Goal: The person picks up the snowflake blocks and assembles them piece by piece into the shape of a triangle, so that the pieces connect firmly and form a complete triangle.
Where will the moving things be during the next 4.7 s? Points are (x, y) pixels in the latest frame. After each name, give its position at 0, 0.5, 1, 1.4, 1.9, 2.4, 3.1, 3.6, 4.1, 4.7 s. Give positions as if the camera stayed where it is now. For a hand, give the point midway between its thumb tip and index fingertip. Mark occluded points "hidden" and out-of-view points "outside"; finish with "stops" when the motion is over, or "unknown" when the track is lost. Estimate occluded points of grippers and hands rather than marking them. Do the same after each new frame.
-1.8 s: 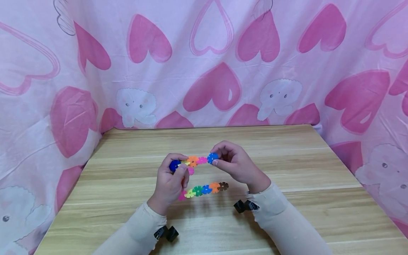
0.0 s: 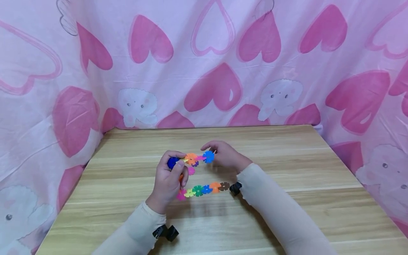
purple snowflake block: (196, 164) (196, 164) (204, 166) (214, 158) stops
right hand: (205, 155) (196, 165) (205, 168) (210, 161) (217, 156) (217, 158) (217, 158) (219, 152) (206, 167) (191, 172)

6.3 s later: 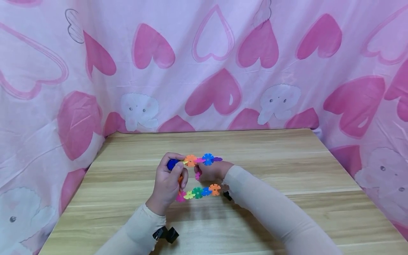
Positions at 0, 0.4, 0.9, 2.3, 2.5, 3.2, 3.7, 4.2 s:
multicolored snowflake block assembly: (194, 178) (193, 177) (194, 175) (196, 176) (195, 175) (191, 168) (200, 169) (200, 169)
purple snowflake block: (217, 159) (216, 158) (214, 156) (218, 157) (214, 155) (209, 148) (218, 150) (220, 151)
pink snowflake block: (198, 176) (209, 167) (225, 154) (226, 155) (222, 154) (219, 144) (228, 147) (231, 148)
left hand: (184, 161) (183, 160) (181, 160) (184, 162) (181, 160) (175, 158) (185, 162) (186, 162)
right hand: (196, 177) (210, 170) (225, 156) (224, 156) (223, 151) (216, 160) (222, 151) (222, 151)

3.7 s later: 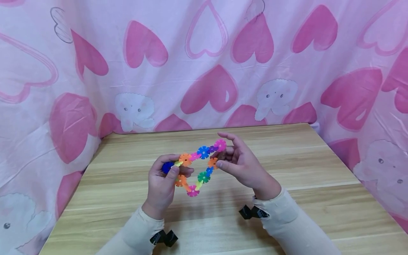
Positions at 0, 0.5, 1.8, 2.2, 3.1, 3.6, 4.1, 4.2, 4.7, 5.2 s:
multicolored snowflake block assembly: (194, 169) (195, 169) (208, 170) stops
pink snowflake block: (220, 145) (223, 146) (225, 141) stops
left hand: (179, 161) (180, 162) (197, 166) (195, 164) (198, 166) stops

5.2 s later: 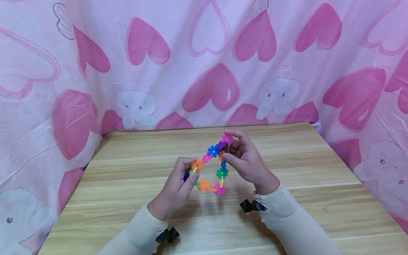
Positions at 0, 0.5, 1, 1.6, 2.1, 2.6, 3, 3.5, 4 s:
multicolored snowflake block assembly: (209, 169) (209, 169) (210, 170) (205, 167) (204, 163) (202, 164) (206, 168) (208, 173) hidden
purple snowflake block: (221, 146) (219, 147) (217, 147) (209, 141) (204, 138) (200, 141) (203, 146) (203, 153) hidden
pink snowflake block: (227, 140) (226, 140) (222, 140) (215, 136) (207, 132) (203, 136) (206, 141) (205, 148) hidden
left hand: (199, 168) (199, 168) (200, 167) (195, 162) (193, 161) (194, 162) (199, 173) (200, 180) unknown
right hand: (224, 144) (222, 145) (220, 144) (218, 154) (215, 165) (214, 174) (218, 176) (220, 179) unknown

